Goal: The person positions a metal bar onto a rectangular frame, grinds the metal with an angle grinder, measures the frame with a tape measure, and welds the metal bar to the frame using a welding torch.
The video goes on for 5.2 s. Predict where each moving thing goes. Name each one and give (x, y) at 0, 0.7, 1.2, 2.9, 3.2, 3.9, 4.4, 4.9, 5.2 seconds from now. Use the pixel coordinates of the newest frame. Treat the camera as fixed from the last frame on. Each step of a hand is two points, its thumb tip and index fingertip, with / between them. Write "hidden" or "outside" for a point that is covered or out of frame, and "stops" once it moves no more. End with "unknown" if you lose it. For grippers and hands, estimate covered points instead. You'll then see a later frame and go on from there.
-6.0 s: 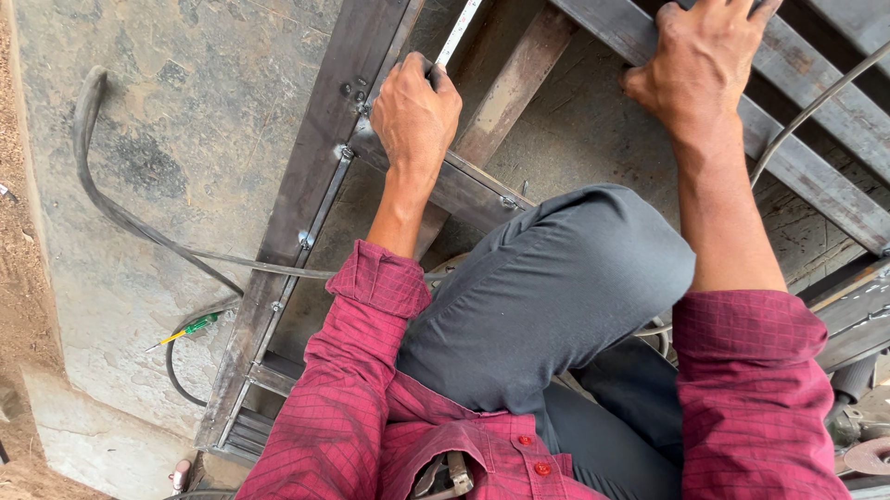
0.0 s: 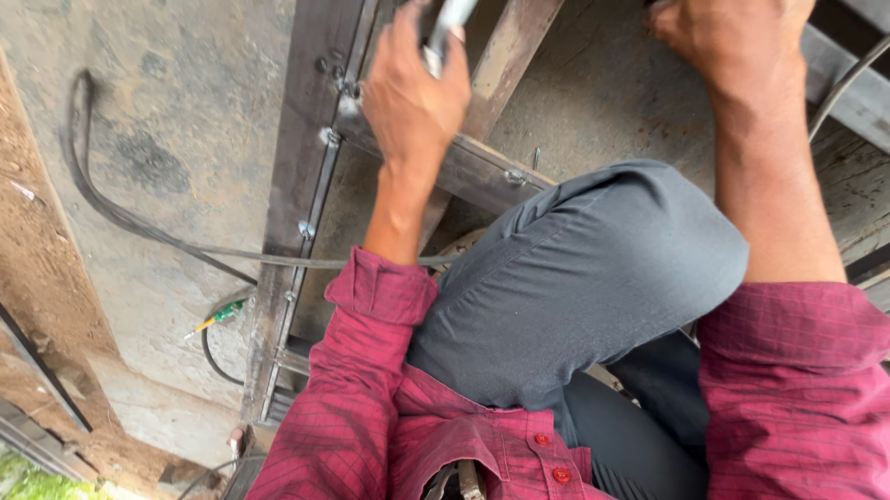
blue tape measure: (437, 53) (670, 80) stops
welding electrode holder with rod: hidden hidden hidden hidden hidden (673, 48) (693, 56) (674, 54) (670, 58)
left hand: (455, 38)/(426, 12) outside outside outside outside outside outside outside outside

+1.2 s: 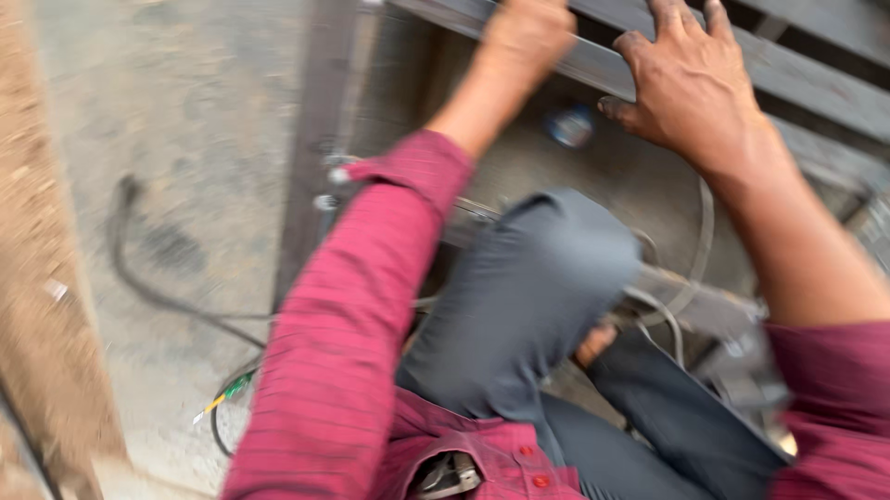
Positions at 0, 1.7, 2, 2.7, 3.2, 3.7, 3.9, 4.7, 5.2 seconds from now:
left hand: (541, 23)/(544, 21) (512, 56)/outside (528, 38)/(540, 2) (542, 13)/outside (540, 18)/outside (536, 16)/outside stops

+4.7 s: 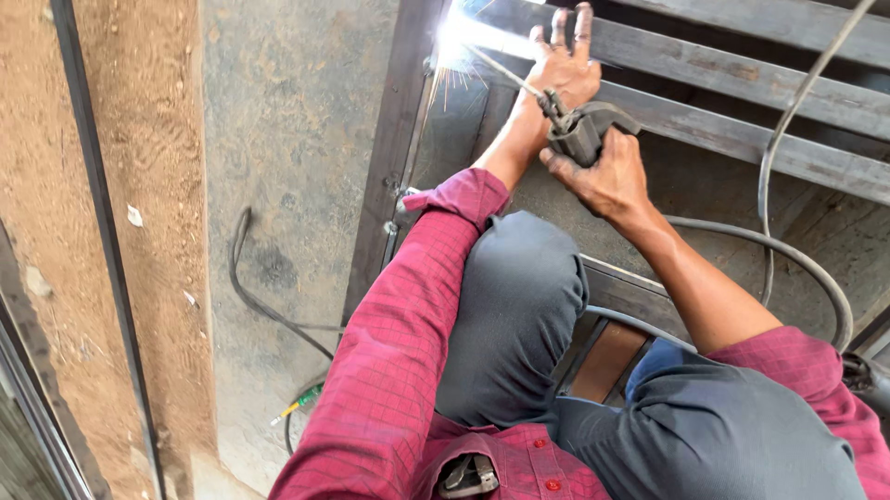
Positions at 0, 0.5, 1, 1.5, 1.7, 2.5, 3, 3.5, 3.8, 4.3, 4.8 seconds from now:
welding electrode holder with rod: (576, 135) (579, 139) (579, 139) (580, 136) (620, 121) (784, 180) outside outside outside (848, 492) (814, 437)
left hand: (583, 75)/(575, 64) (584, 74)/(577, 65) (586, 74)/(577, 65) (590, 70)/(584, 60) (587, 79)/(589, 59) (584, 65)/(579, 52) (595, 88)/(616, 48) (594, 63)/(611, 46) (589, 75)/(598, 50) (558, 63)/(559, 56) (559, 69)/(557, 53)
right hand: (547, 159)/(573, 140) (548, 162)/(576, 143) (547, 161)/(575, 143) (550, 162)/(576, 143) (581, 142)/(608, 127) (793, 171)/(767, 174) (809, 327)/(795, 327) (824, 455)/(826, 471) outside (811, 463)/(816, 493) (790, 432)/(804, 453)

